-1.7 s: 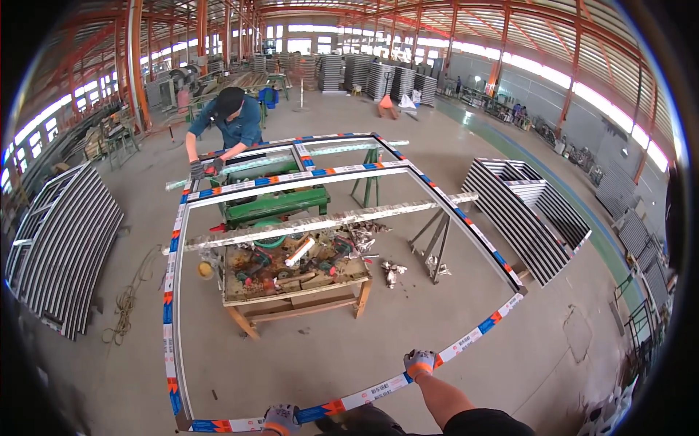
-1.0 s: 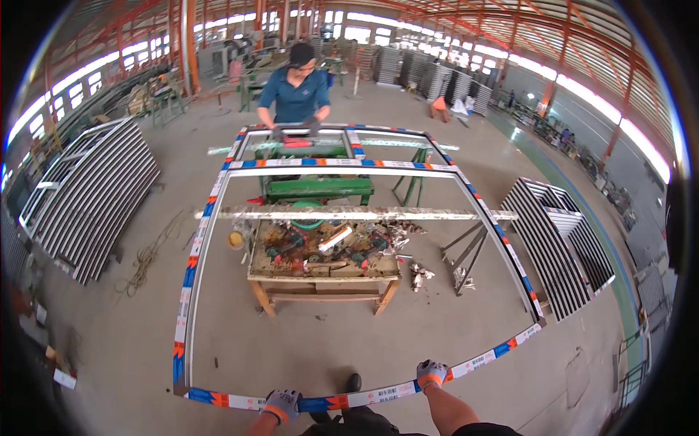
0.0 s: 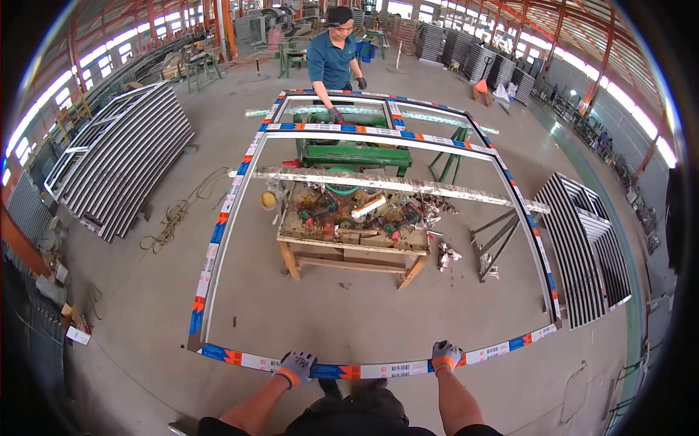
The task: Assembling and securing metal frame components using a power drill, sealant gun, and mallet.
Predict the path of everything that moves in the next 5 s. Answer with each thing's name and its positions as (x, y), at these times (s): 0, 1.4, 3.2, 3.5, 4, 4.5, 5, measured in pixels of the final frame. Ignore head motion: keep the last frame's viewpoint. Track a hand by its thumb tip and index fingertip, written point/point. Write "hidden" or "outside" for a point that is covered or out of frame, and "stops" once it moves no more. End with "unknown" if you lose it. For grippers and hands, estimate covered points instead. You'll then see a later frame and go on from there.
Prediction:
large taped window frame with narrow top panes: (369, 221) (437, 234) (597, 245) (605, 245) (615, 252) (619, 254) (624, 260)
left hand: (314, 375)/(313, 364) (410, 370)/(404, 362) (581, 299)/(581, 292) (587, 290)/(587, 284) (602, 293)/(603, 289) (608, 292)/(608, 287) (615, 297)/(615, 291)
right hand: (439, 343)/(441, 349) (457, 399)/(452, 401) (538, 426)/(536, 429) (534, 421)/(530, 424) (607, 390)/(605, 392) (599, 382)/(597, 384) (626, 368)/(625, 369)

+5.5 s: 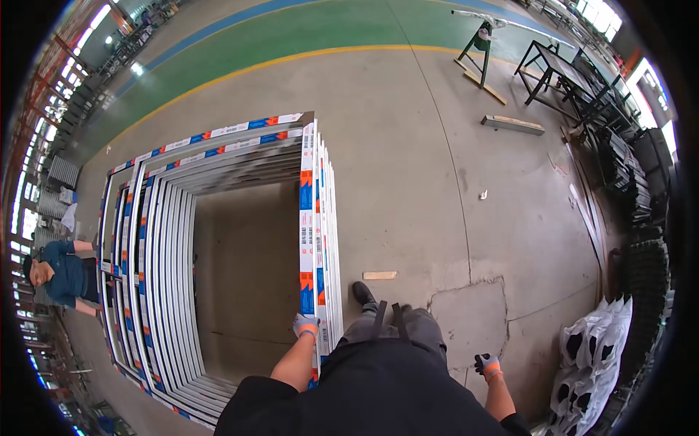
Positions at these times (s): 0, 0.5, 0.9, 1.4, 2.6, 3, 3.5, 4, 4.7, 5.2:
large taped window frame with narrow top panes: (205, 267) (214, 272) (215, 285) (186, 312) (186, 312) (186, 312) (186, 312) hidden hidden hidden
left hand: (318, 318)/(300, 313) (323, 315)/(307, 311) (317, 321)/(299, 323) (380, 392)/(383, 392) outside outside outside outside outside outside
right hand: (477, 355)/(478, 358) (493, 300)/(492, 303) (477, 269)/(479, 275) (428, 208)/(431, 210) (359, 431)/(360, 426) outside outside outside outside outside

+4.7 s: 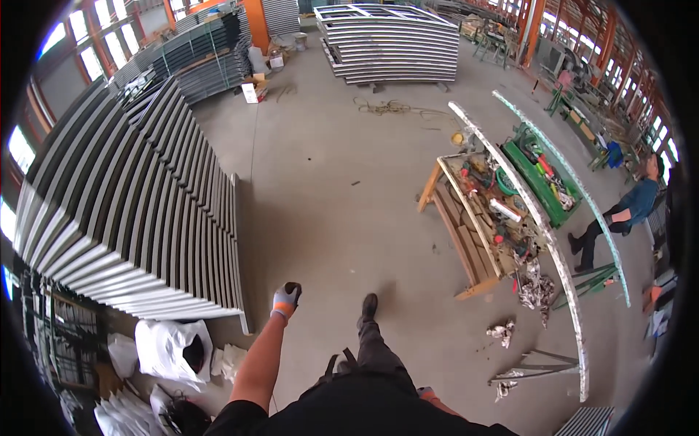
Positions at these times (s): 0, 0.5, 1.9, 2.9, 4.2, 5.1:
large taped window frame with three openings: (384, 13) (384, 13) (384, 13) (384, 13) (363, 13) (368, 14)
left hand: (295, 293)/(297, 294) (282, 318)/(281, 321) (280, 135)/(280, 139) (304, 38)/(305, 40) (326, 38)/(328, 40) (330, 22)/(330, 25)
right hand: (412, 386)/(414, 389) (416, 233)/(414, 236) (367, 94)/(366, 96) (362, 68)/(362, 70) (325, 30)/(333, 30) (325, 36)/(331, 37)

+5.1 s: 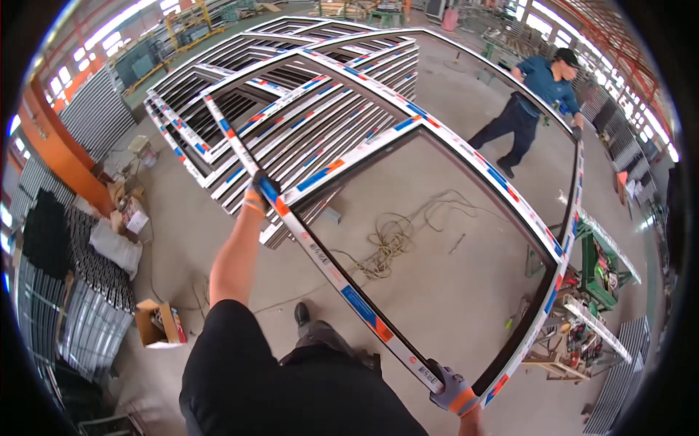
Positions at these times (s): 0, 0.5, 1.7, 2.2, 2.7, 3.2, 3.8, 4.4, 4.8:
large taped window frame with three openings: (415, 129) (504, 188) (522, 223) (505, 204) (470, 169) (465, 167) (474, 177) (434, 144) (434, 144)
left hand: (257, 168)/(261, 178) (360, 232)/(372, 228) (385, 247)/(395, 251) (380, 245)/(391, 251) (376, 251)/(384, 262) (393, 268)/(395, 273) (372, 286)/(366, 292) (275, 305)/(275, 311) (224, 301)/(227, 308)
right hand: (435, 387)/(431, 363) (495, 401)/(497, 387) (482, 395)/(484, 393) (465, 371)/(473, 368) (467, 375)/(478, 373) (493, 375)/(497, 375) (501, 365)/(502, 368) (400, 293)/(406, 294) (336, 267)/(342, 269)

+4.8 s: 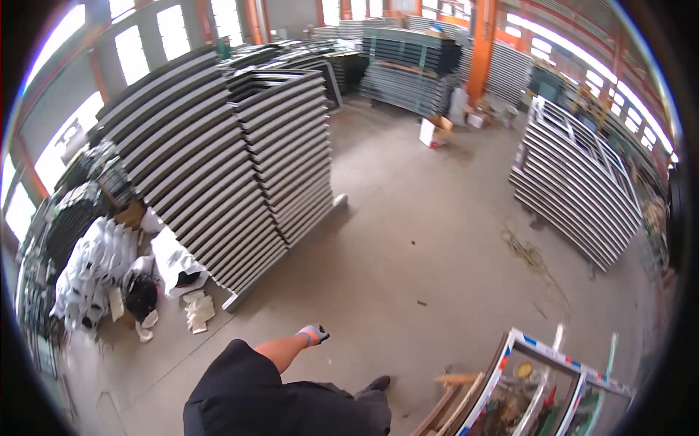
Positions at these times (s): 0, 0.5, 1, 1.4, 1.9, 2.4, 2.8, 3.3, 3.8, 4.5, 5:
small brown window sash: (278, 76) (278, 76) (278, 76) (278, 76) (281, 38) (307, 24) (346, 28) (374, 65) (388, 87) (569, 256) (605, 332)
left hand: (326, 334)/(319, 336) (290, 348)/(288, 356) (276, 190)/(271, 191) (274, 106)/(266, 96) (273, 87)/(263, 86) (316, 89)/(305, 84) (356, 120)/(348, 110) (386, 155)/(379, 153) (435, 171)/(433, 171) (555, 254)/(561, 266) (610, 303)/(613, 314)
right hand: (398, 423)/(397, 427) (429, 363)/(425, 369) (420, 290)/(421, 292) (388, 202)/(388, 205) (318, 55)/(314, 60) (339, 51)/(335, 61) (347, 65)/(346, 70) (342, 78)/(339, 83) (342, 87)/(335, 97) (475, 193)/(473, 206) (540, 294)/(536, 301)

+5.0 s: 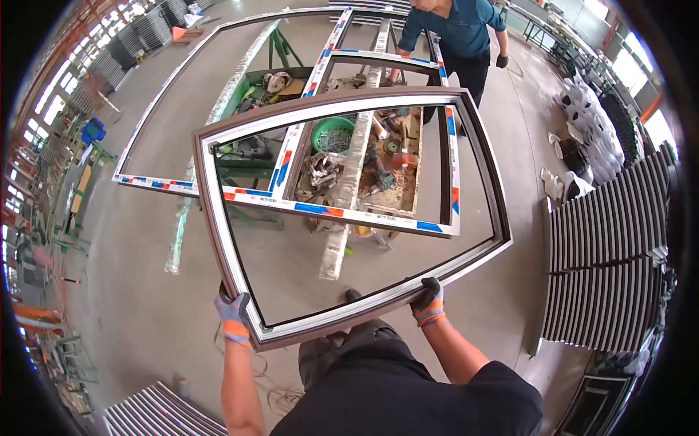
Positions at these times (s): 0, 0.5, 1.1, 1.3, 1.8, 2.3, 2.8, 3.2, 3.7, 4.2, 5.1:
small brown window sash: (349, 207) (351, 182) (372, 150) (377, 141) (387, 138) (386, 140) (392, 137) stops
sealant gun with red handle: hidden hidden hidden hidden hidden (283, 191) (283, 191) (288, 202) (267, 190) (221, 169) (293, 228)
left hand: (245, 295)/(229, 277) (226, 219)/(222, 208) (263, 167)/(259, 164) (272, 158)/(269, 154) (290, 128)/(286, 127) (245, 162)/(241, 158) (275, 181)/(273, 183) (298, 185)/(297, 192) (265, 176)/(266, 181) (204, 155)/(214, 159) (264, 200)/(281, 196)
right hand: (424, 281)/(418, 277) (389, 269)/(388, 264) (410, 202)/(410, 205) (416, 187)/(415, 190) (403, 191)/(402, 191) (377, 195)/(373, 198) (305, 219)/(304, 222) (291, 279)/(291, 280) (272, 230)/(276, 229) (239, 180)/(246, 167) (288, 295)/(300, 286)

